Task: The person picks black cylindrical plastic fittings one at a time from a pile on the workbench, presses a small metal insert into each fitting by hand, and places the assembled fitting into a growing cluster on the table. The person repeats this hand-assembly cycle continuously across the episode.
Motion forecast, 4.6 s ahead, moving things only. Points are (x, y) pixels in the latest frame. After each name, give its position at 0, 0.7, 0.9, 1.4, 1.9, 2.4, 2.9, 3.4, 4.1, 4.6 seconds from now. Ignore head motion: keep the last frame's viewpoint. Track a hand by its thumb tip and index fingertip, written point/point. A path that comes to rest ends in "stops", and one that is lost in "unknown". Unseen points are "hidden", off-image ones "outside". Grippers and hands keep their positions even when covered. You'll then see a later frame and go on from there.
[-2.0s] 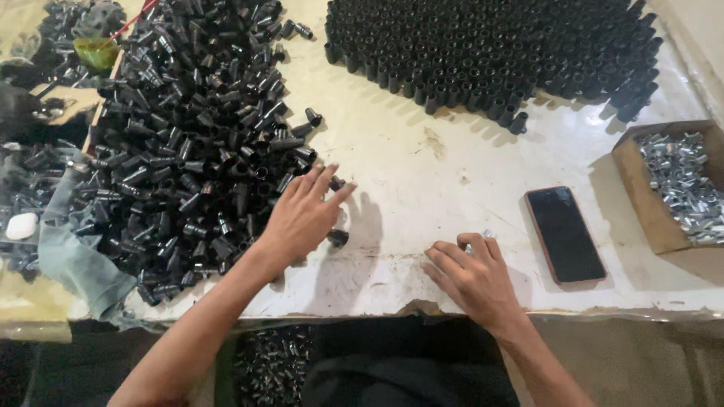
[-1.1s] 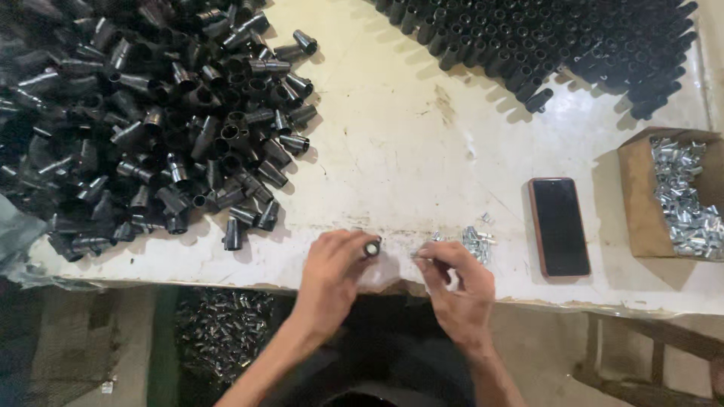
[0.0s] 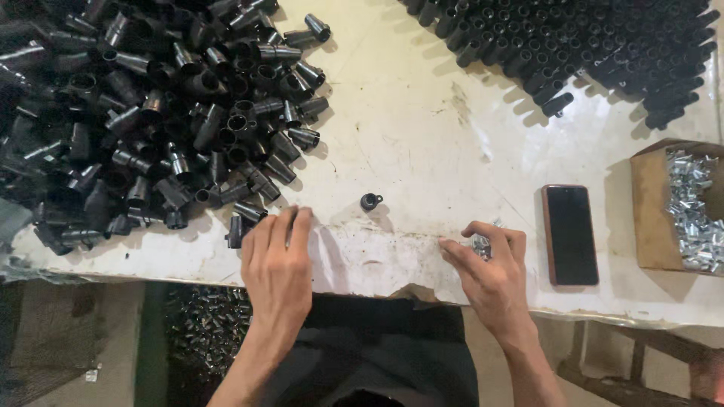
black plastic fitting: (287, 230) (363, 260) (367, 260) (372, 259) (357, 200) stops
black plastic fitting: (235, 231) (235, 231) (235, 231) (235, 231) (235, 231) (360, 261) (364, 267) (365, 267) (374, 207) (374, 207)
black plastic fitting: hidden hidden hidden hidden hidden (287, 168) (287, 168) (287, 168) (284, 164) (376, 254)
small metal insert: hidden hidden hidden hidden hidden hidden (408, 261) (375, 265) hidden hidden
small metal insert: hidden hidden hidden hidden hidden hidden hidden hidden (418, 248) (387, 254)
left hand: (296, 242)/(303, 209) (375, 274)/(366, 249) (378, 273)/(367, 249) (378, 273)/(366, 251) (309, 224)/(311, 191) (373, 263)/(356, 235) (375, 281)/(372, 247) (370, 282)/(369, 251) (284, 190)/(295, 156) (371, 274)/(370, 246)
right hand: (452, 258)/(447, 242) (386, 276)/(374, 262) (398, 275)/(390, 262) (394, 274)/(383, 260) (461, 261)/(468, 237) (438, 260)/(438, 243) (410, 266)/(415, 251) (385, 281)/(378, 268) (419, 269)/(419, 251) (394, 269)/(396, 259)

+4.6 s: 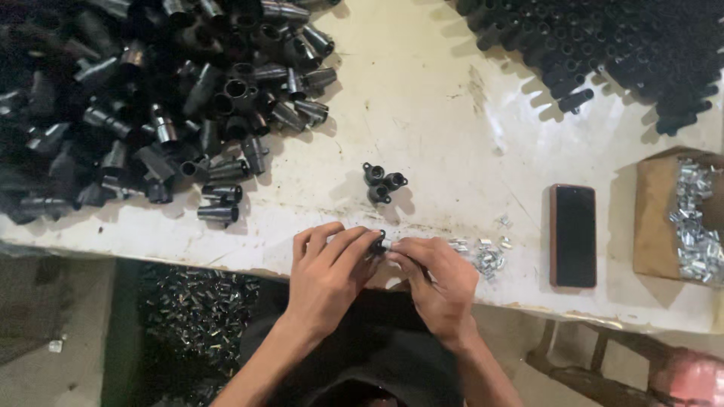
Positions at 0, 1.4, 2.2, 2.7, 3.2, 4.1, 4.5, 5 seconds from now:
black plastic fitting: (377, 243) (407, 148) stops
black plastic fitting: (288, 116) (375, 244) (396, 163) stops
black plastic fitting: hidden hidden hidden (373, 260) (380, 248) (379, 174) stops
black plastic fitting: hidden hidden hidden hidden hidden (377, 254) (378, 250) (355, 215)
small metal insert: hidden hidden hidden hidden hidden (430, 259) (384, 252) hidden
left hand: (369, 262)/(370, 234) (376, 255)/(372, 232) (306, 170)/(323, 142) (373, 273)/(362, 237) (368, 258)/(377, 228) (385, 269)/(377, 238) (376, 270)/(382, 235) (351, 227)/(351, 197)
right hand: (393, 259)/(397, 249) (391, 258)/(389, 239) (428, 262)/(435, 243) (401, 269)/(404, 259) (406, 265)/(421, 236) (434, 271)/(440, 254) (393, 262)/(395, 246) (434, 258)/(469, 238)

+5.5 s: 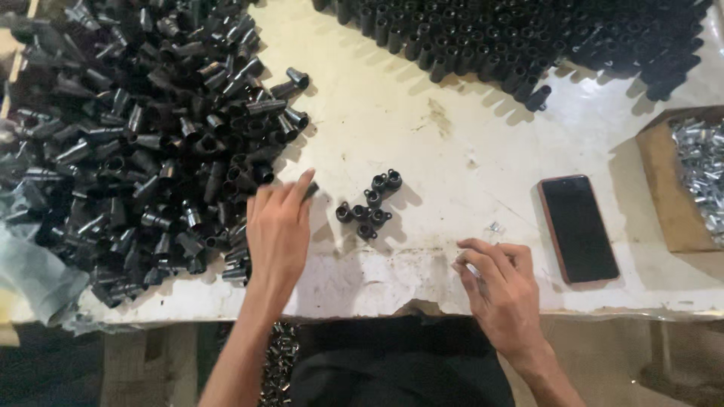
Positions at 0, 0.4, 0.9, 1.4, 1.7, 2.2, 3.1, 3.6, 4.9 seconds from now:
black plastic fitting: (309, 190) (385, 282) (388, 285) (347, 225) stops
black plastic fitting: (260, 222) (260, 222) (260, 222) (260, 222) (277, 221) (383, 288) (390, 287) (389, 283) (344, 240)
black plastic fitting: (235, 274) (235, 274) (235, 274) (235, 274) (235, 274) (235, 274) (235, 274) (235, 274) (272, 252)
small metal insert: (459, 262) (403, 294) (400, 298) hidden hidden hidden hidden hidden hidden
left hand: (310, 199)/(309, 167) (394, 301)/(382, 276) (404, 301)/(391, 274) (326, 246)/(314, 220) (278, 236)/(268, 219) (396, 304)/(387, 277) (399, 303)/(391, 273) (394, 300)/(385, 273) (273, 280)/(270, 244)
right hand: (459, 270)/(459, 255) (410, 302)/(401, 284) (409, 304)/(404, 289) (475, 283)/(480, 260) (454, 278)/(452, 258) (434, 274)/(441, 265) (445, 271)/(439, 260) (402, 294)/(397, 278) (458, 292)/(460, 281)

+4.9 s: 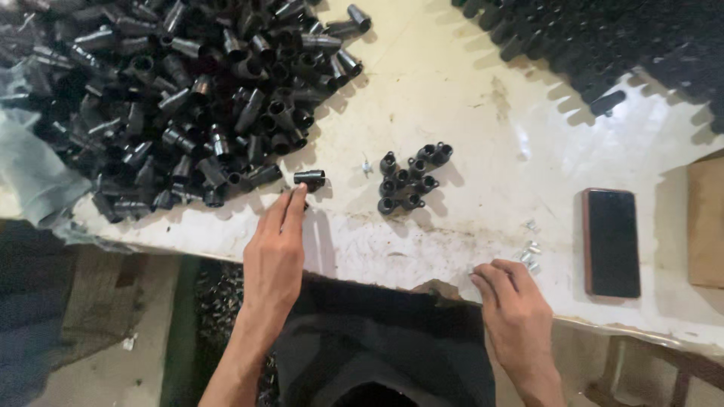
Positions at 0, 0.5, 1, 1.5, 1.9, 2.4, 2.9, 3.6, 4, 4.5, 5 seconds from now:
black plastic fitting: (296, 201) (391, 266) (403, 262) (382, 165) hidden hidden hidden hidden hidden (393, 215) (393, 215)
black plastic fitting: (310, 177) (310, 177) (310, 177) (310, 177) (339, 190) (350, 224) (348, 222) (353, 224) (377, 252) (375, 252) (342, 211)
small metal insert: (472, 271) (443, 271) (409, 262) hidden hidden hidden hidden hidden hidden hidden hidden
small metal insert: (366, 167) (366, 167) (366, 167) (366, 167) (366, 167) (366, 167) (322, 110) (335, 101) (392, 253) (382, 254) hidden
left hand: (288, 231)/(294, 192) (395, 274)/(385, 243) (401, 278)/(403, 247) (343, 204)/(342, 176) (342, 207)/(334, 179) (373, 236)/(354, 199) (366, 230)/(358, 197) (365, 236)/(358, 208) (377, 266)/(373, 240) (374, 266)/(374, 241) (337, 234)/(341, 202)
right hand: (476, 281)/(481, 270) (449, 280)/(445, 261) (426, 272)/(413, 258) (392, 172)/(398, 160) (362, 148)/(363, 145) (378, 71)/(368, 66) (311, 119)/(309, 114) (337, 111)/(338, 103) (394, 257)/(387, 238) (385, 263)/(383, 250) (459, 296)/(468, 267)

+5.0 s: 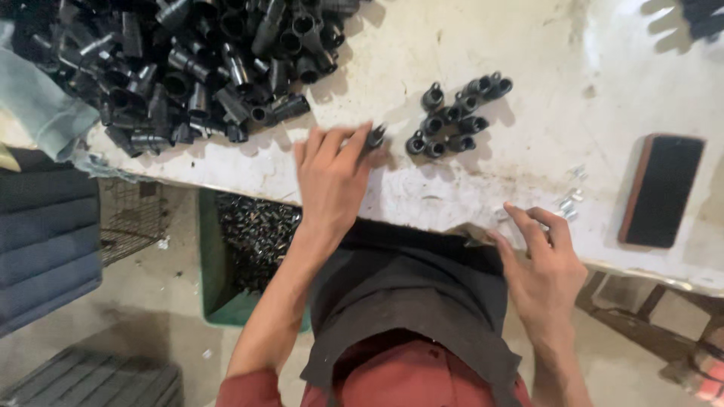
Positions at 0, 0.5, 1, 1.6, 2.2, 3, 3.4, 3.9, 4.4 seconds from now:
black plastic fitting: (374, 138) (406, 125) stops
black plastic fitting: (287, 109) (357, 149) (423, 206) (402, 145) stops
black plastic fitting: hidden (284, 112) (284, 112) (284, 112) (419, 190) (439, 204) (363, 126) (381, 107) (381, 107)
black plastic fitting: hidden hidden hidden hidden hidden hidden hidden (285, 74) (369, 145)
small metal insert: hidden hidden hidden hidden (530, 185) (442, 204) hidden hidden hidden
left hand: (367, 162)/(373, 127) (361, 166)/(342, 137) (412, 216)/(414, 183) (338, 157)/(328, 129) (418, 208)/(415, 179) (426, 219)/(435, 192) (343, 160)/(340, 126) (314, 98)/(289, 73) (351, 166)/(354, 132)
right hand: (492, 233)/(508, 206) (490, 230)/(487, 213) (430, 215)/(430, 206) (539, 200)/(565, 173) (522, 192)/(541, 186) (448, 222)/(458, 209) (530, 232)/(538, 215) (502, 219)/(519, 211) (509, 220)/(514, 208)

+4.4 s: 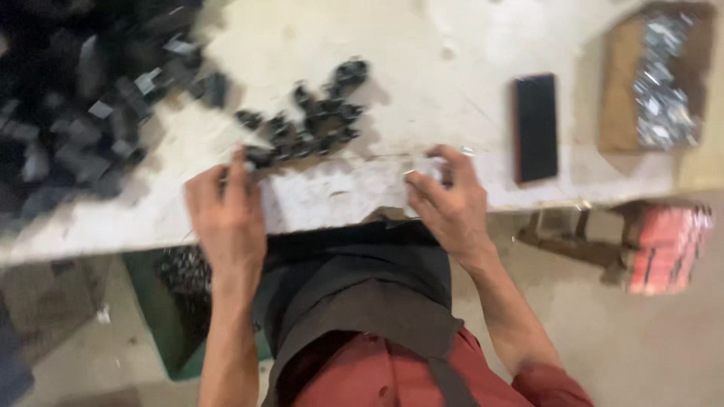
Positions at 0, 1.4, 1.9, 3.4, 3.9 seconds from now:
black plastic fitting: (256, 157) (219, 174) (253, 133) stops
black plastic fitting: hidden (185, 79) (178, 68) (240, 153) (255, 147)
black plastic fitting: hidden hidden hidden (180, 85) (262, 186)
left hand: (250, 182)/(238, 148) (269, 183)/(246, 158) (219, 101)/(201, 87) (243, 178)/(229, 148) (273, 190)/(260, 173)
right hand: (416, 191)/(415, 179) (401, 180)/(420, 161) (391, 181)/(403, 173) (438, 190)/(448, 171) (448, 197)/(446, 182)

